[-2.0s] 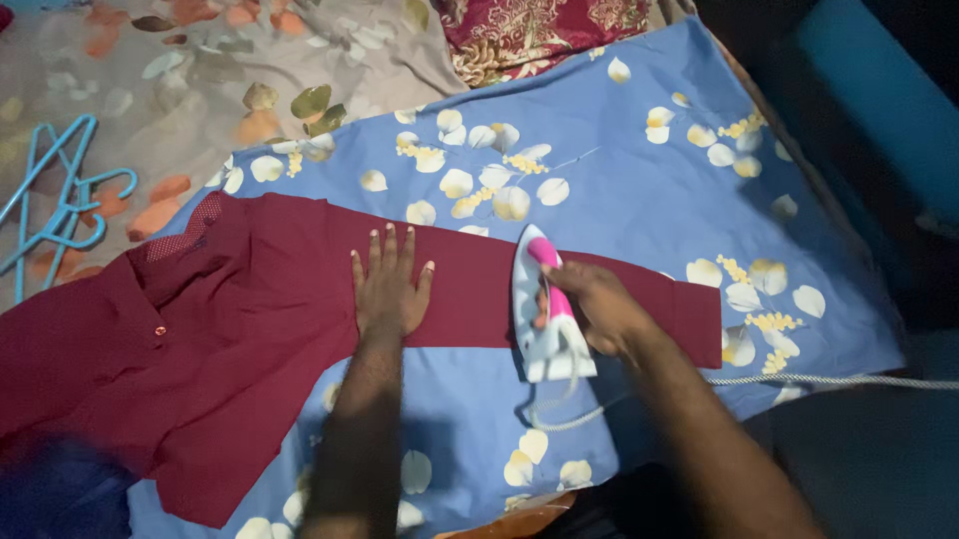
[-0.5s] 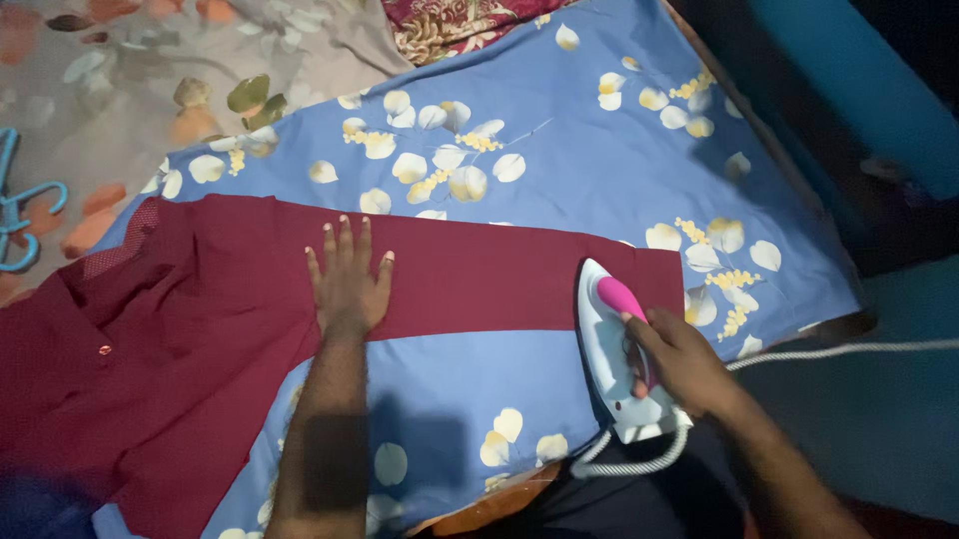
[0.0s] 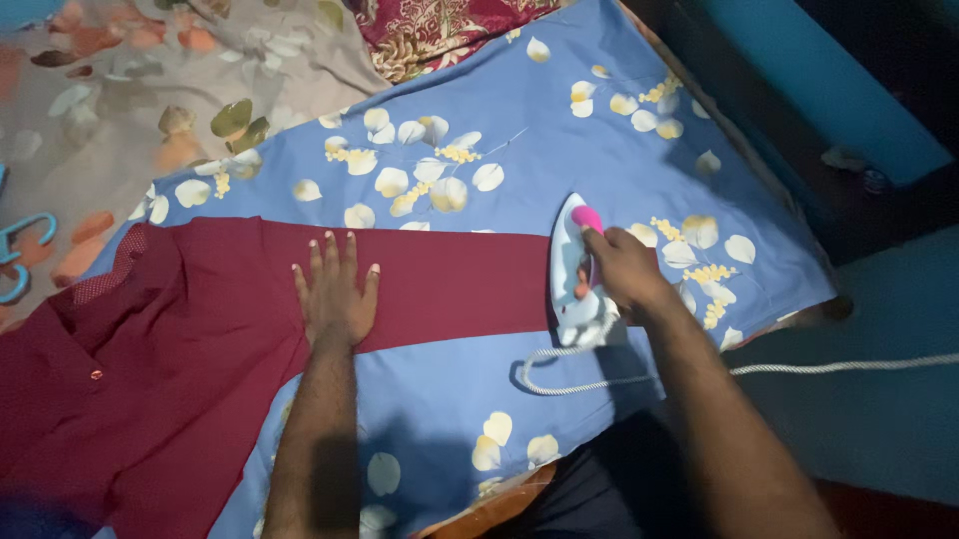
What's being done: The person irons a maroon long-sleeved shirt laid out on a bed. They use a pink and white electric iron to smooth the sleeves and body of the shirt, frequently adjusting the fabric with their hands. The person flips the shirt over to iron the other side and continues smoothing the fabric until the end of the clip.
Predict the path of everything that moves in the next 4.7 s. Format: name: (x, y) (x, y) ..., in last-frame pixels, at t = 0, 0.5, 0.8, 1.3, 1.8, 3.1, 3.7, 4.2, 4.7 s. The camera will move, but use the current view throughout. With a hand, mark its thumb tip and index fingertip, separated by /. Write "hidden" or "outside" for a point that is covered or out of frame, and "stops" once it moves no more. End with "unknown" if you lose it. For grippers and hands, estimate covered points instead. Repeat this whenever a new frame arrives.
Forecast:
pink and white electric iron: (578, 275) (608, 336) (592, 282) (627, 341) (625, 292) (615, 289) (590, 314) (569, 339) (534, 316)
left hand: (376, 270)/(347, 234) (378, 270)/(347, 234) (371, 271)/(340, 236) (529, 291)/(517, 248) (528, 296)/(511, 250) (515, 292)/(502, 252) (505, 285)/(477, 243) (475, 276)/(457, 238) (442, 269)/(423, 233)
right hand: (585, 231)/(587, 256) (610, 298)/(615, 325) (601, 230)/(587, 257) (626, 308)/(629, 331) (629, 255)/(631, 279) (611, 246)/(608, 266) (579, 274)/(580, 293) (558, 302)/(561, 321) (514, 279)/(521, 300)

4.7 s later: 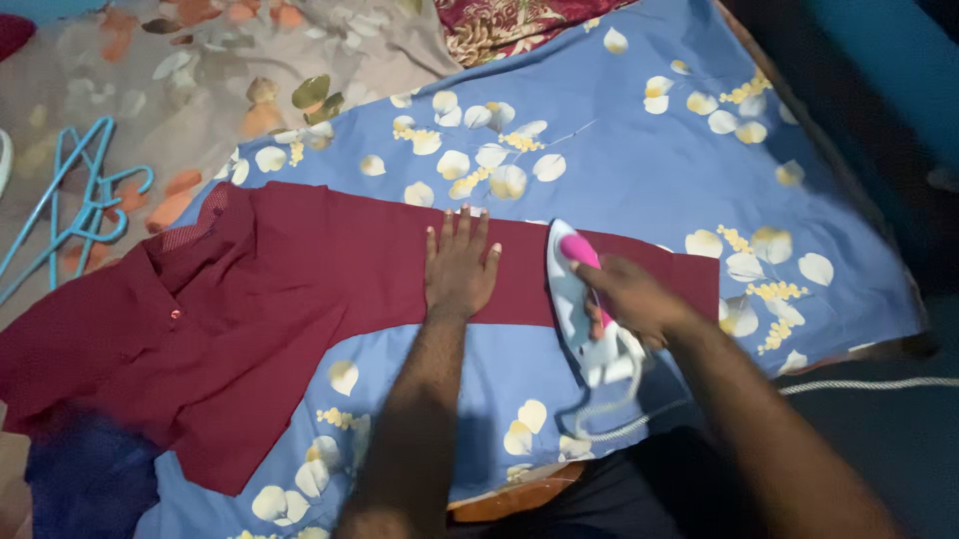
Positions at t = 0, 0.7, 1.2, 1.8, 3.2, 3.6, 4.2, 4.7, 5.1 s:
pink and white electric iron: (587, 304) (538, 303) (487, 281) (434, 295) (363, 256) (367, 255) (347, 237) (362, 294) (339, 250)
maroon long-sleeved shirt: (277, 299) (270, 305) (271, 312) (266, 319) (258, 312) (267, 309) (236, 313) (244, 323) (241, 322)
left hand: (497, 248)/(481, 211) (420, 244)/(392, 208) (402, 241)/(370, 205) (337, 229)/(342, 206) (283, 224)/(296, 207) (300, 195)/(271, 180) (300, 252)/(282, 229) (299, 292)/(288, 271) (301, 295)/(290, 280)
right hand: (572, 264)/(575, 287) (517, 263)/(525, 287) (469, 243)/(472, 262) (404, 259)/(424, 280) (330, 220)/(343, 237) (336, 217)/(344, 230) (311, 199)/(323, 221) (333, 262)/(348, 279) (303, 213)/(317, 234)

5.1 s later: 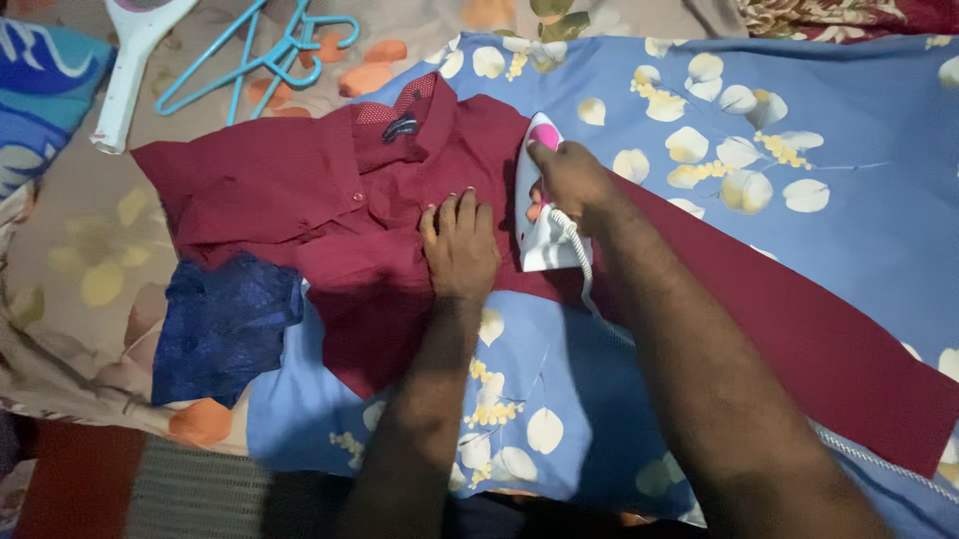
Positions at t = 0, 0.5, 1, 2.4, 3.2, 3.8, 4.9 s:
pink and white electric iron: (547, 196) (558, 276) (549, 212) (578, 299) (620, 226) (746, 373) (765, 378)
right hand: (532, 144)/(530, 170) (546, 229)/(546, 247) (531, 161)/(529, 186) (565, 259)/(576, 281) (605, 175)/(618, 214) (751, 331)/(753, 337) (770, 335)/(762, 362)

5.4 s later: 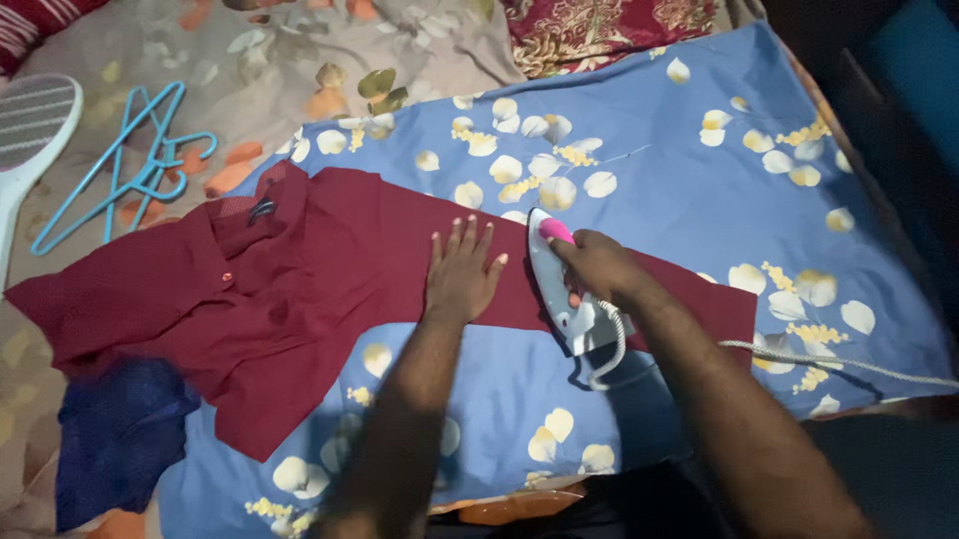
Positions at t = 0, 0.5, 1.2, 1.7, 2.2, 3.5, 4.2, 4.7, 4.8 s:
pink and white electric iron: (565, 284) (658, 336) (725, 340) (751, 336) (815, 336) (912, 221) (920, 222) (796, 229) (796, 229)
right hand: (552, 240)/(564, 263) (656, 294)/(655, 321) (729, 294)/(724, 295) (760, 290)/(762, 318) (832, 296)/(829, 324) (872, 258)/(895, 257) (848, 281)/(926, 265) (736, 320)/(756, 318) (743, 335)/(759, 332)

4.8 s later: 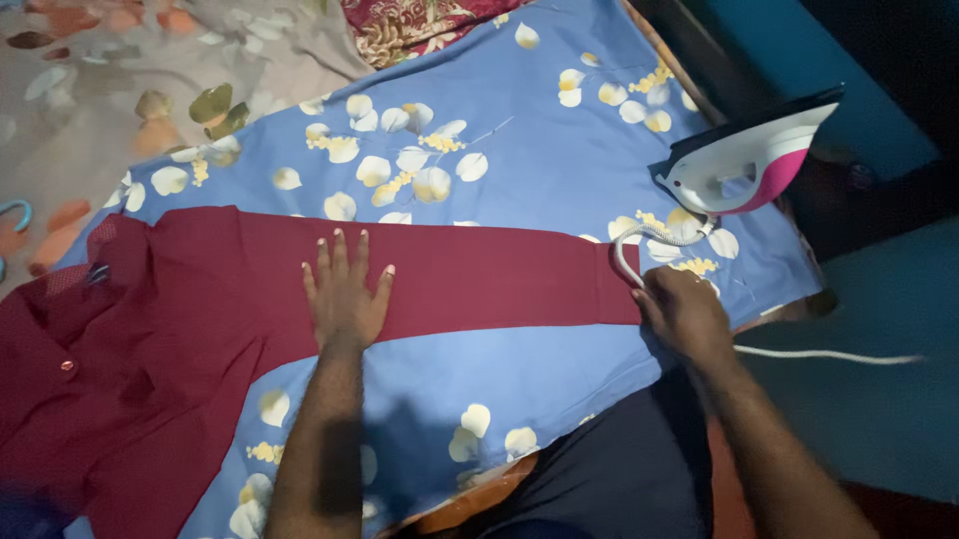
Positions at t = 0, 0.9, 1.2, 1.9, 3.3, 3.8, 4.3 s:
maroon long-sleeved shirt: (190, 337) (187, 346) (187, 346) (182, 347) (209, 347) (265, 366) (283, 358)
left hand: (391, 272)/(361, 234) (387, 271)/(355, 234) (380, 269)/(340, 234) (190, 275)/(197, 262) (328, 323)/(326, 338) (431, 398)/(430, 373) (420, 434)/(419, 407)
right hand: (634, 294)/(647, 287) (518, 304)/(529, 251) (497, 298)/(512, 242) (500, 298)/(517, 246) (497, 297)/(514, 246) (487, 345)/(480, 339) (461, 373)/(456, 377)

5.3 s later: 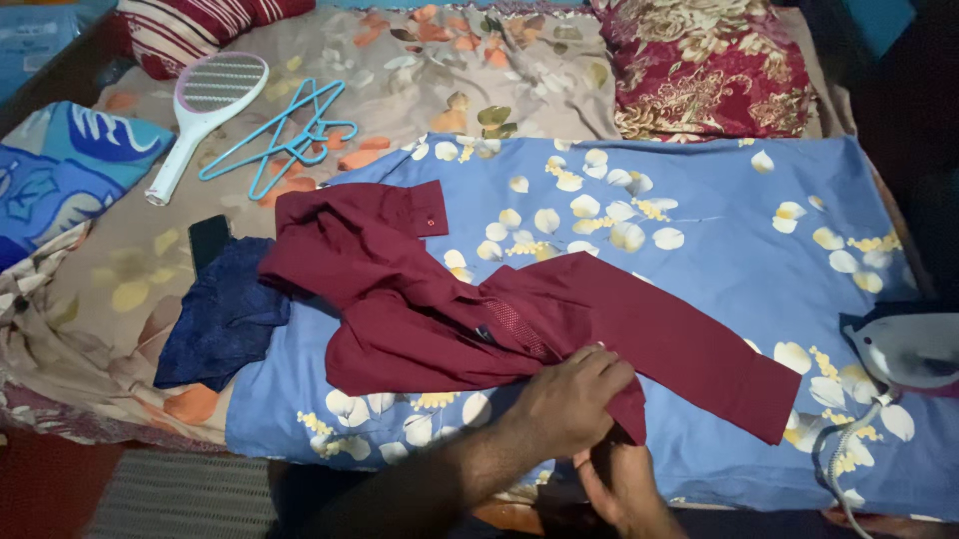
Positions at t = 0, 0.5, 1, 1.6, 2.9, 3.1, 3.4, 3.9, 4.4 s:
maroon long-sleeved shirt: (502, 317) (510, 328) (519, 323) (490, 346) outside (485, 24) (490, 196) (499, 233) (501, 280)
left hand: (605, 406)/(623, 377) (609, 385)/(636, 361) (523, 321)/(540, 294) (354, 358)/(357, 333) unknown
right hand: (617, 407)/(595, 401) (626, 414)/(650, 385) (656, 400)/(676, 371) (682, 430)/(669, 393) (813, 19)/outside (846, 98)/(823, 69) (729, 278)/(729, 268) (714, 375)/(718, 348) (743, 432)/(729, 414)

